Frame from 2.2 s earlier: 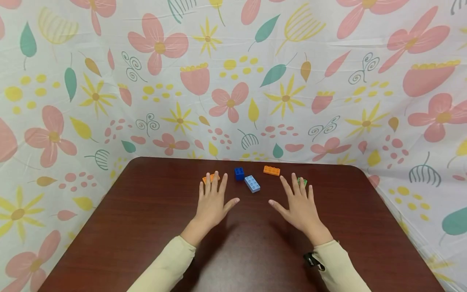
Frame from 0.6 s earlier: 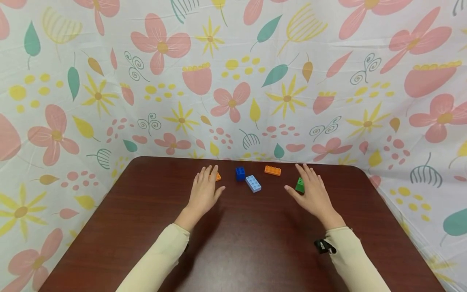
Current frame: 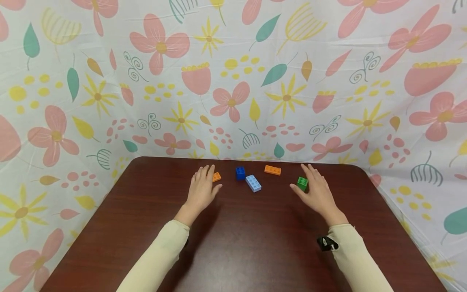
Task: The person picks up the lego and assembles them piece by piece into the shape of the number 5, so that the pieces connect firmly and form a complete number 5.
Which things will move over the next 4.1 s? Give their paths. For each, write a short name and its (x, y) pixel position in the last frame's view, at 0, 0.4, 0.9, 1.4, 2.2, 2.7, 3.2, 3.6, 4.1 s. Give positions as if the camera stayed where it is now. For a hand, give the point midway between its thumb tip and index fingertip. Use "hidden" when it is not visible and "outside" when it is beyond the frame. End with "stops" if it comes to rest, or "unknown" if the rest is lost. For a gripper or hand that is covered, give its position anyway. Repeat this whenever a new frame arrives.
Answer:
left hand: (225, 175) (223, 175) (221, 176) (220, 175) (217, 176) stops
right hand: (304, 175) (307, 176) (308, 176) (311, 177) (311, 178) (310, 180) stops

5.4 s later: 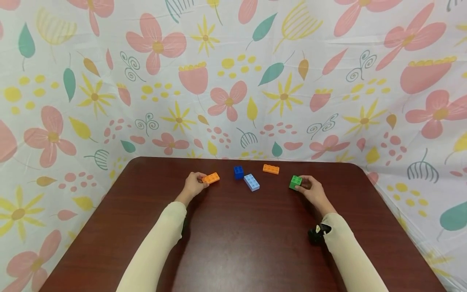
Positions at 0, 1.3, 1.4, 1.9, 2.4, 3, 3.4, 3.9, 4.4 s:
flat orange lego brick: (211, 178) (221, 182) (222, 182) (226, 185) (230, 187) (234, 193) (235, 196) (239, 199) (243, 205)
green square lego brick: (296, 182) (293, 183) (292, 183) (291, 185) (287, 187) (281, 189) (278, 190) (275, 194) (273, 196)
left hand: (215, 181) (225, 185) (226, 185) (229, 187) (234, 189) (238, 195) (239, 198) (243, 201) (247, 206)
right hand: (306, 181) (302, 183) (302, 183) (301, 184) (297, 186) (290, 188) (287, 191) (284, 194) (281, 196)

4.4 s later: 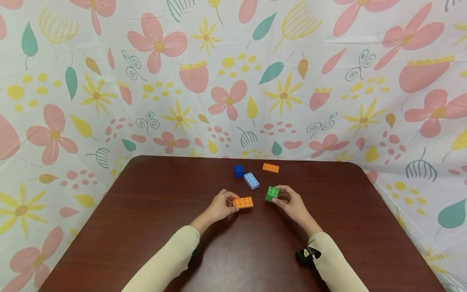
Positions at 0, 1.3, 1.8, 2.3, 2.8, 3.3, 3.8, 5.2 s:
flat orange lego brick: (243, 203) (245, 210) stops
green square lego brick: (272, 194) (266, 197) (262, 197) (254, 200) (251, 206) stops
left hand: (247, 204) (249, 212) stops
right hand: (281, 194) (275, 196) (271, 196) (263, 199) (260, 205) stops

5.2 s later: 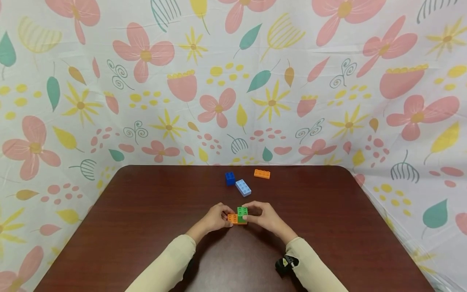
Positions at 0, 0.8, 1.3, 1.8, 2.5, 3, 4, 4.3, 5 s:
left hand: (241, 221) (241, 220) (241, 221) (241, 220) (241, 221) (241, 221) (240, 215) (239, 208) (241, 191)

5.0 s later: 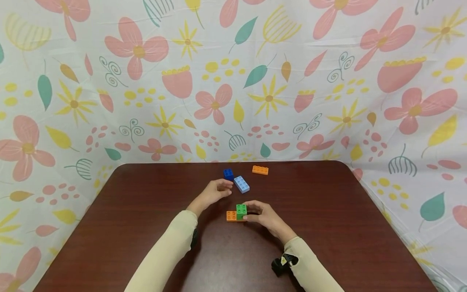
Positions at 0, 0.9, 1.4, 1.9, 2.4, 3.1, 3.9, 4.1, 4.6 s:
left hand: (239, 188) (245, 180) (248, 179) (250, 181) (251, 184) (250, 187) (248, 187) (247, 187) (244, 189)

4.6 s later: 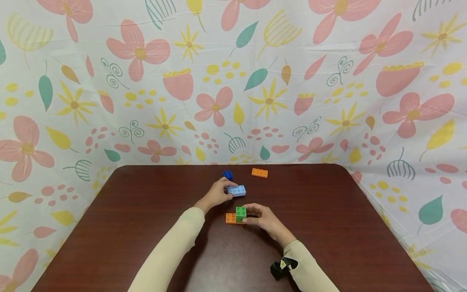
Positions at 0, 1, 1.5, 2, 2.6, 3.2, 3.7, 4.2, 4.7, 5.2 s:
light blue lego brick: (236, 191) (232, 194) (229, 196) (228, 198) (225, 201) (225, 205) (229, 207) (233, 209) stops
left hand: (244, 191) (238, 194) (236, 196) (236, 198) (233, 202) (232, 205) (236, 207) (241, 210) stops

